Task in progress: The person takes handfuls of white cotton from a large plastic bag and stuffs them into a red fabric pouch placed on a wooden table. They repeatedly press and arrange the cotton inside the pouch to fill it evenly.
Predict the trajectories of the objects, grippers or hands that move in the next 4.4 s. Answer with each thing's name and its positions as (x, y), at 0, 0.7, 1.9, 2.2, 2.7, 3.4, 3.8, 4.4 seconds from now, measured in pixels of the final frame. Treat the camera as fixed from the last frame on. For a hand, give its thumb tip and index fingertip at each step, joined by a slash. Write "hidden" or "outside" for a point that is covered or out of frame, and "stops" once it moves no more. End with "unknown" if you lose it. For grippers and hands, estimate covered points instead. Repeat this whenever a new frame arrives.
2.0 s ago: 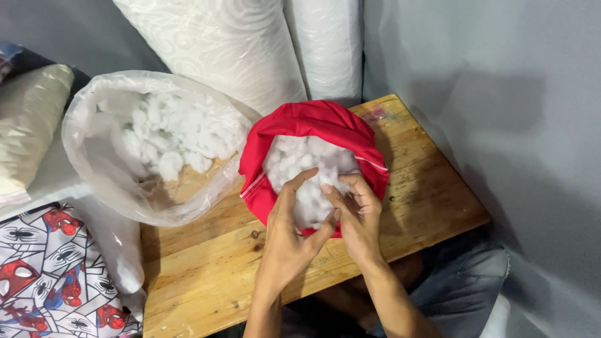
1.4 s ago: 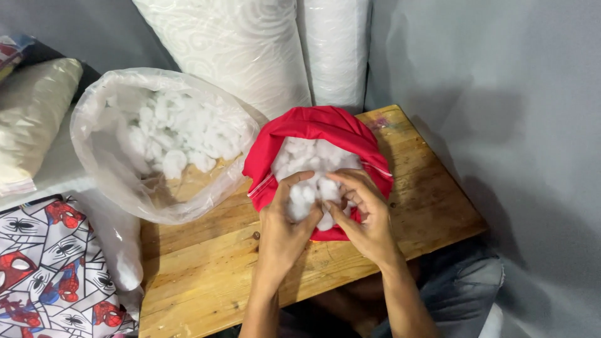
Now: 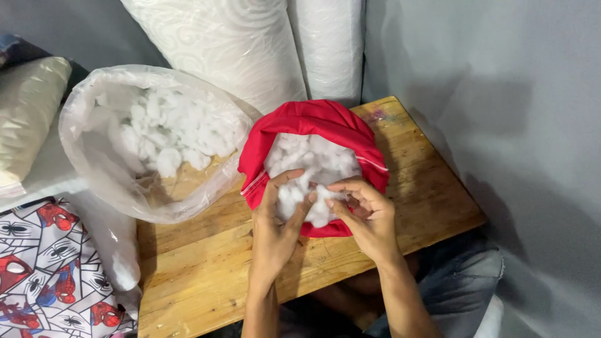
handful of white cotton: (304, 197) (308, 195) (306, 202) (283, 200) (253, 203) (262, 198) (274, 199) (240, 202)
left hand: (313, 196)/(301, 174) (317, 204)/(311, 180) (325, 213)/(310, 185) (304, 204)/(293, 185) (282, 197)/(264, 186) (293, 192)/(272, 182) (300, 193)/(289, 180) (254, 190)/(250, 176)
right hand: (328, 203)/(331, 188) (325, 206)/(332, 168) (326, 202)/(325, 191) (333, 199)/(331, 188) (344, 187)/(346, 179) (350, 181)/(336, 171) (323, 192)/(324, 188) (315, 173)/(310, 161)

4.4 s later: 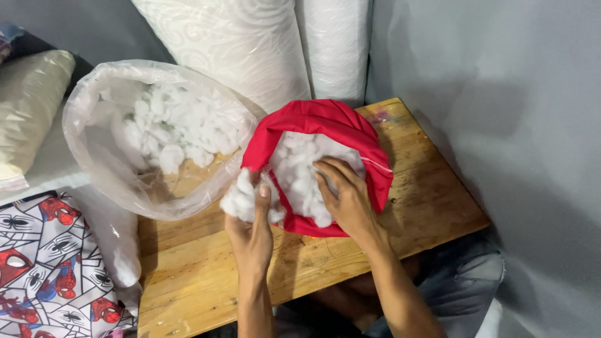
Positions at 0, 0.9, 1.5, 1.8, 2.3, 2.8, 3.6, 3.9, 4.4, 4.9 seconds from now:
handful of white cotton: (246, 200) (286, 202) (257, 211) (256, 207) (281, 197) (243, 200) (297, 204) (257, 201) (260, 205) (284, 197)
left hand: (261, 188)/(256, 175) (312, 206)/(299, 190) (283, 208)/(271, 199) (284, 205)/(272, 195) (306, 199)/(302, 188) (270, 193)/(268, 188) (311, 201)/(310, 192) (270, 188)/(271, 184) (254, 206)/(250, 193) (291, 199)/(298, 186)
right hand: (321, 172)/(316, 160) (321, 199)/(325, 191) (340, 158)/(341, 163) (351, 171)/(339, 160) (321, 202)/(323, 196) (346, 167)/(347, 163) (319, 210)/(317, 193) (343, 191)/(347, 180) (359, 170)/(357, 163) (360, 173)/(358, 163)

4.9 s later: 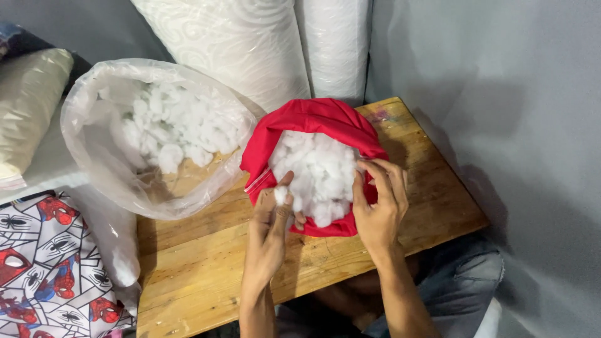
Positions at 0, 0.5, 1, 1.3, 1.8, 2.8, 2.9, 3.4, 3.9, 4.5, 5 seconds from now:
handful of white cotton: (283, 197) (287, 197) (278, 198) (292, 195) (297, 196) (316, 204) (314, 205) (308, 212) (273, 208) (269, 204) (270, 203)
left hand: (289, 199)/(297, 186) (294, 193)/(303, 179) (286, 197)/(295, 200) (296, 199)/(292, 184) (299, 197)/(295, 185) (320, 210)/(309, 192) (317, 208)/(312, 198) (317, 209)/(316, 207) (262, 196)/(276, 184) (274, 208)/(274, 189) (278, 208)/(273, 197)
right hand: (359, 173)/(356, 163) (327, 202)/(326, 194) (358, 190)/(356, 183) (362, 197)/(362, 188) (364, 193)/(359, 184) (330, 205)/(334, 198) (331, 205)/(329, 198) (322, 214)/(324, 204) (361, 177)/(355, 150) (300, 161)/(297, 154) (305, 175)/(283, 160)

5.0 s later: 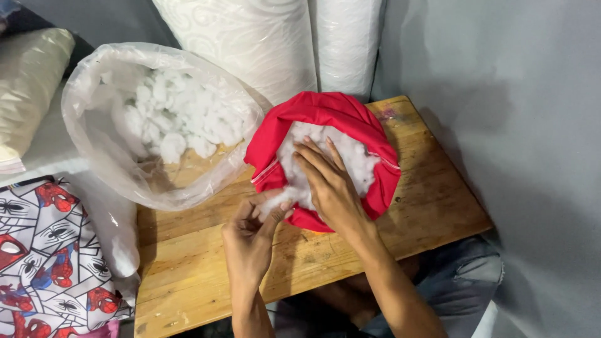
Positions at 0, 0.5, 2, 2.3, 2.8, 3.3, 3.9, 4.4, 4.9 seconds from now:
left hand: (287, 205)/(282, 193) (287, 198)/(286, 187) (322, 199)/(319, 195) (320, 209)/(323, 202) (330, 198)/(331, 198) (332, 221)/(325, 204) (313, 229)/(325, 202) (303, 221)/(303, 209) (303, 222)/(263, 209)
right hand: (315, 172)/(294, 156) (325, 180)/(312, 173) (318, 163)/(315, 162) (335, 169)/(323, 160) (381, 187)/(369, 184) (337, 221)/(333, 215) (326, 224)/(327, 209) (338, 218)/(330, 216) (330, 219)/(320, 212)

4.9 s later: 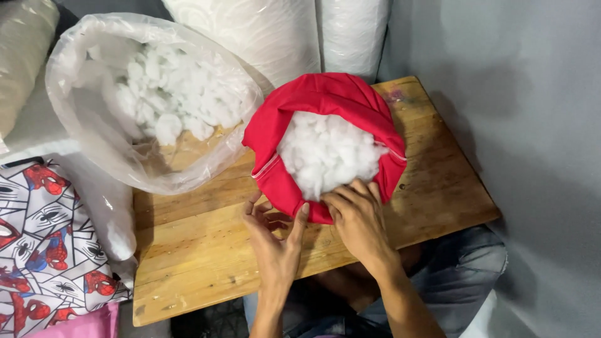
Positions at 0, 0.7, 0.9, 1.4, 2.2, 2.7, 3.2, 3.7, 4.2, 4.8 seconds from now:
left hand: (303, 207)/(262, 194) (279, 204)/(266, 199) (301, 204)/(285, 204) (368, 168)/(376, 154) (390, 151)/(384, 130) (387, 171)/(389, 158) (363, 185)/(364, 181) (357, 174)/(352, 149) (359, 195)/(359, 188) (342, 197)/(348, 198)
right hand: (332, 204)/(322, 198) (305, 192)/(291, 184) (383, 159)/(383, 152) (394, 140)/(394, 143) (405, 138)/(402, 140) (415, 137)/(412, 139) stops

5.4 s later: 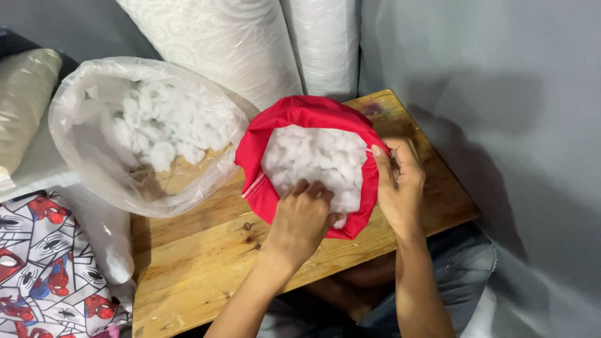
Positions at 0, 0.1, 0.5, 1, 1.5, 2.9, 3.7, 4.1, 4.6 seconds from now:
left hand: (335, 215)/(332, 201) (332, 215)/(334, 210) (338, 219)/(342, 219) (274, 175)/(251, 177) (258, 177)/(253, 182) (260, 169)/(257, 167) (271, 176)/(264, 160) (306, 183)/(299, 171) (290, 182)/(278, 173)
right hand: (378, 146)/(375, 146) (378, 146)/(374, 146) (381, 148)/(379, 148) (326, 175)/(325, 158) (279, 191)/(267, 186) (269, 183)/(260, 181) (327, 155)/(330, 151) (308, 170)/(305, 153) (337, 160)/(343, 152)

